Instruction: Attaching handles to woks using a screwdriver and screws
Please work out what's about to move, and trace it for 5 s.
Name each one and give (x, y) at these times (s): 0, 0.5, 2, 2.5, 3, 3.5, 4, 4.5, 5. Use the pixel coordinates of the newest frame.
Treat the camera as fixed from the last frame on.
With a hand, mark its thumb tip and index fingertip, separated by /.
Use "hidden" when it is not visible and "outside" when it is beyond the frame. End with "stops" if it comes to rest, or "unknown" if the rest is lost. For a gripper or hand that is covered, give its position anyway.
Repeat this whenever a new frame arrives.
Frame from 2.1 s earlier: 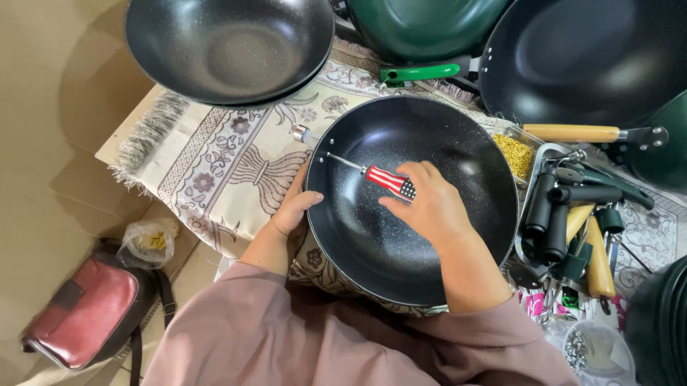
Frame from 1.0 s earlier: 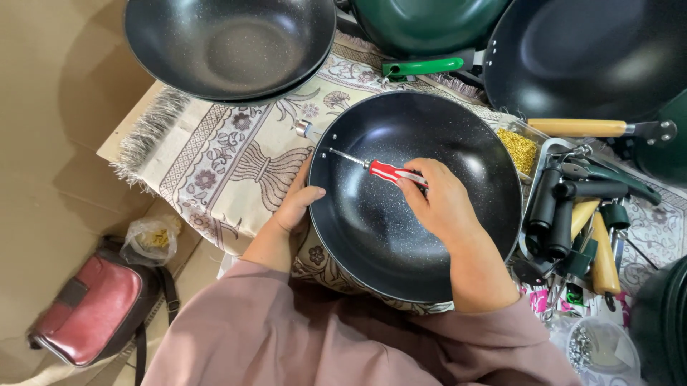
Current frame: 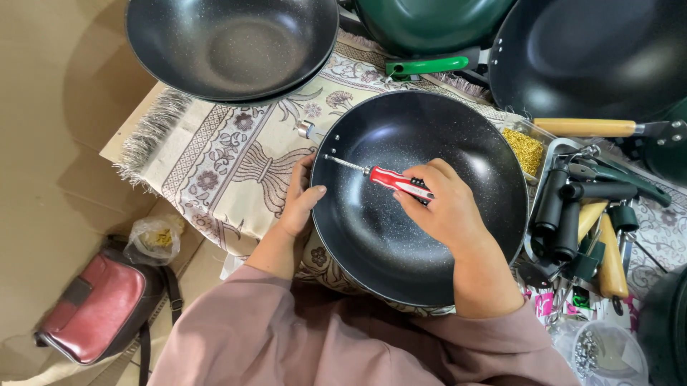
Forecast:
black speckled wok: (420, 198) (419, 198) (421, 198) (419, 199) (403, 185) (408, 192) (408, 192) (408, 199) (404, 207)
flag-patterned screwdriver: (392, 180) (390, 177) (392, 178) (391, 176) (468, 215) (643, 247) (585, 225) (578, 213) (578, 213)
left hand: (324, 190)/(317, 154) (324, 191)/(317, 157) (324, 189)/(317, 153) (323, 190)/(317, 154) (322, 211)/(298, 173) (339, 317)/(345, 275) (292, 251)/(288, 230) (311, 272)/(312, 255) (360, 307)/(367, 296)
right hand: (400, 189)/(405, 173) (399, 185)/(399, 171) (417, 194)/(422, 184) (412, 187)/(417, 170) (488, 243)/(510, 224) (640, 258)/(659, 256) (561, 223)/(583, 212) (482, 272)/(492, 264) (437, 327)/(444, 321)

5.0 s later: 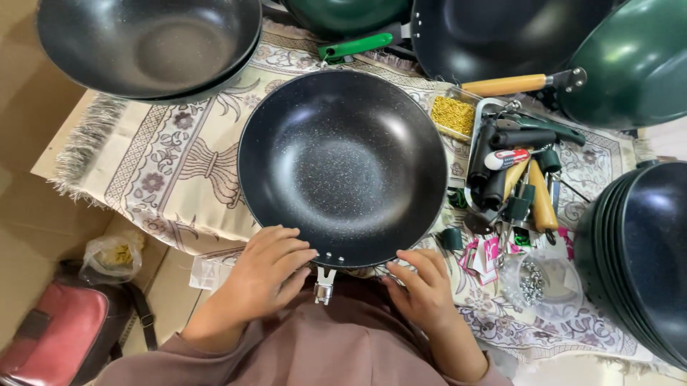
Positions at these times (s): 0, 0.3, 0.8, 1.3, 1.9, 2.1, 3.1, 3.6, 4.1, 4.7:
black speckled wok: (342, 169) (340, 166) (315, 145) (310, 144) (303, 136) stops
left hand: (309, 266)/(313, 254) (325, 263)/(334, 256) (348, 245)/(360, 238) (355, 239)/(367, 230) (400, 247)/(415, 235) (425, 286)/(435, 282) (428, 251)/(433, 247) stops
right hand: (387, 275)/(391, 267) (397, 259)/(398, 257) (403, 242)/(404, 235) (375, 259)/(389, 241) (421, 252)/(430, 238) (453, 254)/(460, 243) (502, 230)/(513, 233) (501, 233)/(513, 235) (498, 231)/(511, 232) (505, 221)/(517, 216)

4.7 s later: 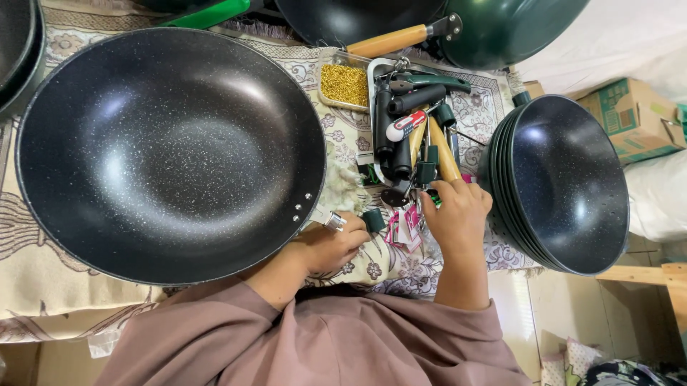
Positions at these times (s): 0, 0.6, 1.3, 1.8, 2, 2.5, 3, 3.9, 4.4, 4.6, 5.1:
black speckled wok: (172, 155) (172, 155) (172, 155) (172, 155) (189, 156) (189, 155) (193, 151) (202, 151) stops
black tubular wok handle: (401, 154) (402, 156) (412, 173) (411, 247) (392, 250) (389, 249) (393, 257) (396, 260) (390, 259) stops
left hand: (359, 248)/(363, 242) (359, 241)/(372, 229) (359, 247)/(368, 238) (355, 268)/(356, 264) (342, 244)/(353, 231) (345, 238)/(344, 226) (339, 246)/(339, 236) (336, 260)/(344, 243) stops
right hand: (424, 194)/(434, 186) (385, 173)/(410, 153) (412, 197)/(425, 183) (439, 283)/(450, 272) (423, 283)/(428, 266) (419, 280)/(422, 264) (415, 279)/(419, 261) (411, 283)/(424, 267) (414, 281)/(422, 271) (411, 281)/(420, 271) (413, 289)/(421, 277)

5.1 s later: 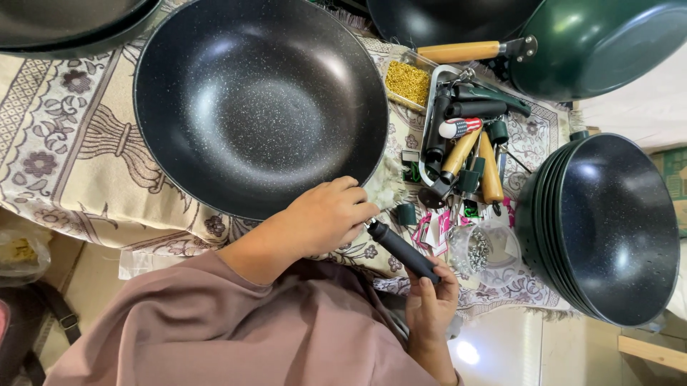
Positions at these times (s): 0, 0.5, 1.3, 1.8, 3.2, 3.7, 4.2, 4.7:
black speckled wok: (261, 106) (258, 106) (258, 108) (259, 109) (240, 103) (240, 104) (237, 102) (241, 106)
black tubular wok handle: (405, 252) (402, 249) (400, 258) (389, 255) (401, 230) (399, 229) (399, 221) (408, 209)
left hand: (361, 225)/(369, 214) (362, 224)/(373, 210) (361, 224)/(372, 212) (351, 225)/(368, 214) (362, 217)/(368, 193) (369, 216)/(381, 194) (394, 275)/(403, 264) (310, 231)/(321, 198)
right hand: (425, 281)/(436, 272) (424, 277)/(432, 269) (420, 289)/(431, 280) (403, 286)/(417, 275) (415, 251)/(429, 237) (417, 258)/(442, 244) (419, 253)/(440, 237) (434, 238)/(453, 221)

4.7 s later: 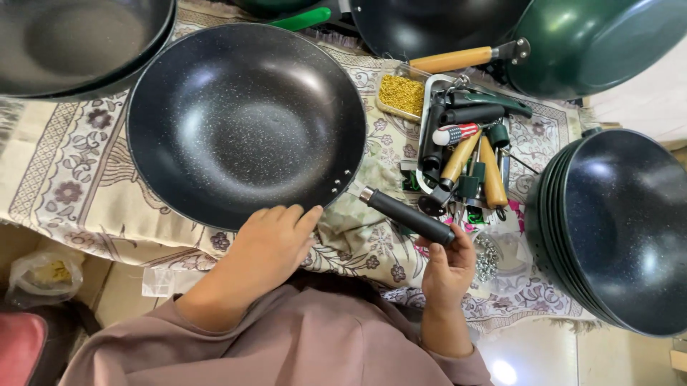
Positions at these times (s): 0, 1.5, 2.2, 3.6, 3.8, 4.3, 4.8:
black speckled wok: (247, 129) (233, 125) (248, 113) (243, 116) (248, 118) (252, 119) (241, 120)
black tubular wok handle: (410, 217) (412, 212) (421, 203) stops
left hand: (311, 241)/(319, 209) (430, 213)/(446, 205) (426, 211)/(438, 197) (425, 209)/(436, 196) (425, 214)/(436, 199) (427, 215)/(438, 198) (423, 210)/(433, 197)
right hand: (437, 245)/(457, 227) (434, 249)/(453, 228) (402, 237)/(412, 228) (492, 196)/(498, 193) (490, 213)/(497, 209) (462, 213)/(471, 216) (454, 206)/(466, 215)

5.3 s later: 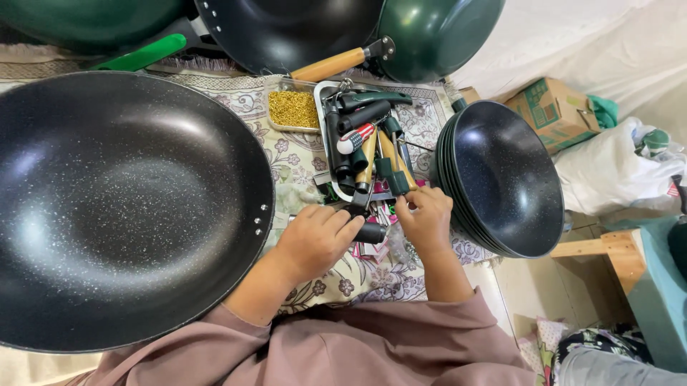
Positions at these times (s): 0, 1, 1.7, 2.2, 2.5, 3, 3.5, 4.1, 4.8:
black speckled wok: (116, 211) (121, 216) (151, 234) (147, 239) (134, 241) (119, 240) (110, 240) (104, 241) (101, 224)
black tubular wok handle: (346, 228) (343, 247) (344, 270) (342, 283) (340, 288) (337, 287) (335, 288) (335, 288) (332, 277)
green end cap with rod: (398, 183) (430, 285) (419, 299) (403, 305) (385, 303) (385, 303) (386, 305) (383, 303) (383, 299)
left hand: (354, 233)/(360, 218) (347, 258)/(358, 238) (353, 279)/(360, 260) (350, 294)/(356, 272) (351, 296)/(355, 276) (347, 294)/(353, 277) (347, 296)/(350, 276) (348, 298)/(350, 276) (353, 359)/(364, 349)
right hand: (401, 197)/(405, 206) (446, 296)/(442, 293) (430, 306)/(427, 300) (414, 311)/(412, 304) (399, 307)/(400, 302) (386, 317)/(391, 288) (386, 313)/(392, 290) (381, 313)/(389, 289) (383, 311)/(390, 285)

